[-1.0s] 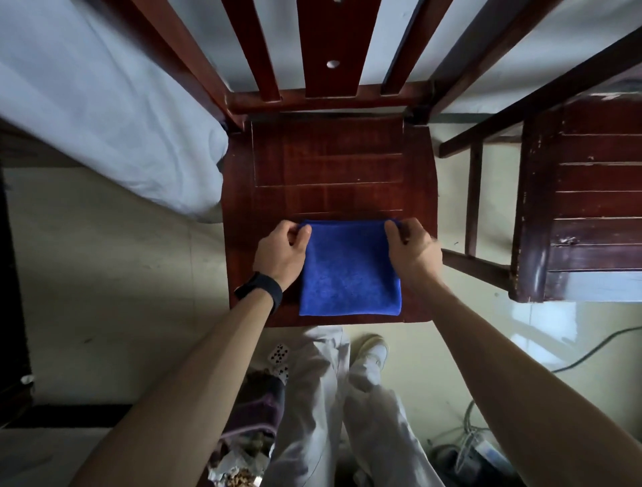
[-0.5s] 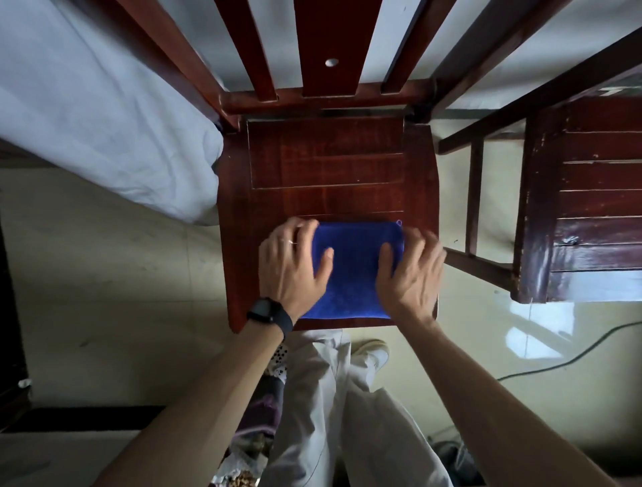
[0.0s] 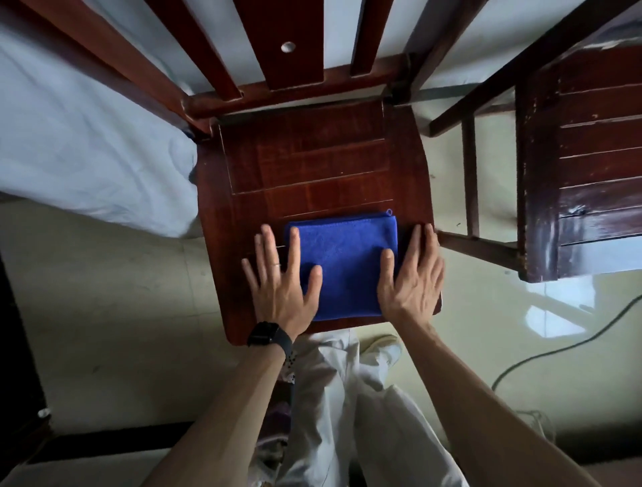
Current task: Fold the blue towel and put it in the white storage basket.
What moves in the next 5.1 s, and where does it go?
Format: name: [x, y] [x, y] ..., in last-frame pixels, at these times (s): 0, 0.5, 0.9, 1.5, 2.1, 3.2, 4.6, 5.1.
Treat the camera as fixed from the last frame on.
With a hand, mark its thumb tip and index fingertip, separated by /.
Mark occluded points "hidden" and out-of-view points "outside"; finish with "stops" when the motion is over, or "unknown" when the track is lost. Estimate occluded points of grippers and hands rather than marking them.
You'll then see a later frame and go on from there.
folded blue towel: [344, 266] [344, 267] [386, 311] outside hidden hidden outside outside
left hand: [316, 268]/[290, 231] [304, 264]/[302, 263] [349, 293]/[352, 279] unknown
right hand: [387, 251]/[419, 229] [376, 257]/[384, 254] [434, 320]/[431, 295] unknown

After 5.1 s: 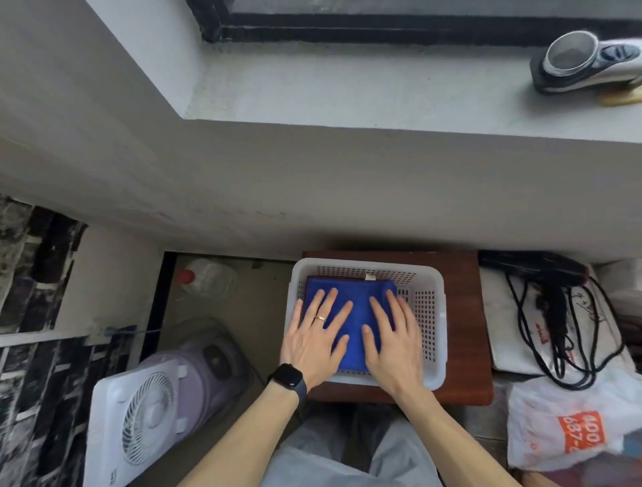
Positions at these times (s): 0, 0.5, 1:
left hand: [345, 336]/[343, 301] [343, 323]/[338, 288] [345, 322]/[339, 288]
right hand: [368, 327]/[376, 300] [361, 318]/[375, 286] [360, 310]/[378, 279]

